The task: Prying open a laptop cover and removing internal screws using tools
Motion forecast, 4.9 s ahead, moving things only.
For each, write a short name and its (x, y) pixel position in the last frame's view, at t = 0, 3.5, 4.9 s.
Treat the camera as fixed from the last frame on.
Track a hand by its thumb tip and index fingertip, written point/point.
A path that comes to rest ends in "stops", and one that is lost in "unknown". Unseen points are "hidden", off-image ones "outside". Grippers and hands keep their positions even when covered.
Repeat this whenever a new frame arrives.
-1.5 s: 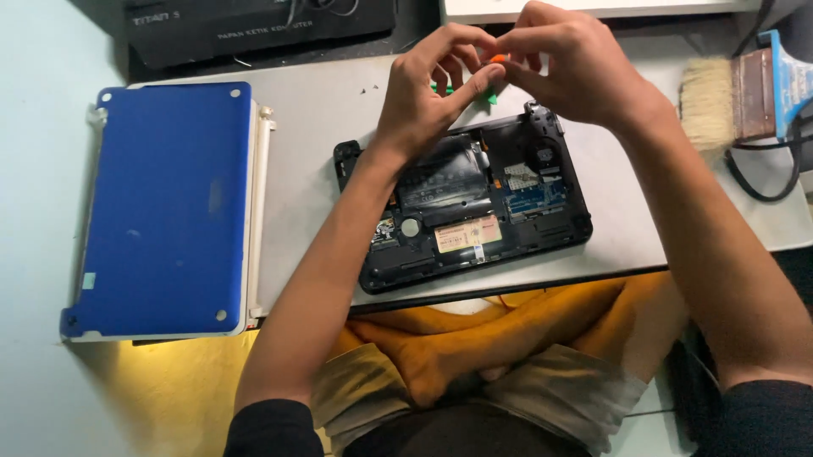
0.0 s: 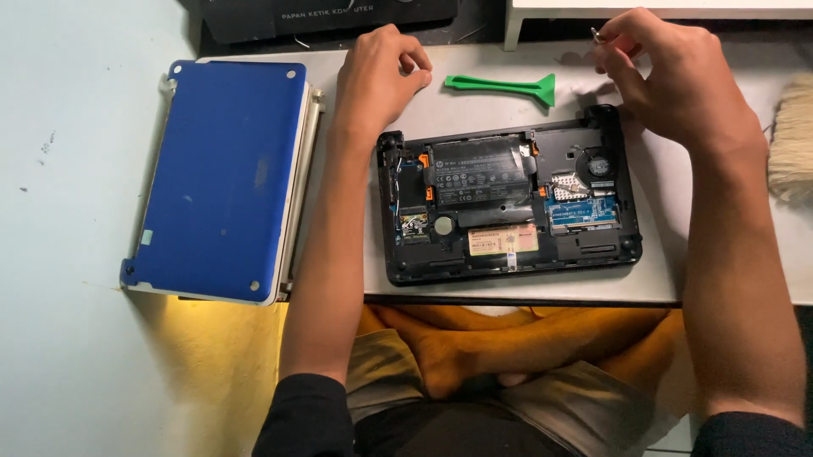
black laptop with exposed internals: (508, 199) (494, 190) (542, 237)
green plastic pry tool: (503, 86) (503, 86) (448, 99)
orange and black screwdriver: (607, 41) hidden (672, 79)
left hand: (425, 75)/(426, 78) (568, 175)/(548, 108) (434, 90)/(430, 81)
right hand: (607, 55)/(609, 46) (708, 53)/(707, 60) (684, 27)/(696, 48)

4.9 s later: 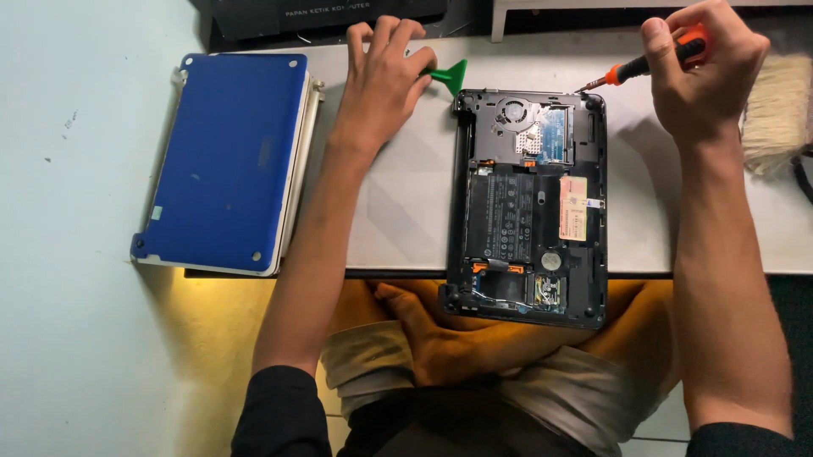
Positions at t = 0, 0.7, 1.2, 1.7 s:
green plastic pry tool: (438, 75) (594, 42) (640, 61) (634, 55)
orange and black screwdriver: (645, 65) (676, 110) (717, 109) (681, 80)
left hand: (429, 80)/(425, 70) (574, 35)/(603, 40) (569, 160)/(574, 89) (490, 133)/(420, 120)
right hand: (652, 17)/(665, 36) (653, 28)/(630, 36) (667, 64)/(679, 79) (704, 39)/(697, 37)

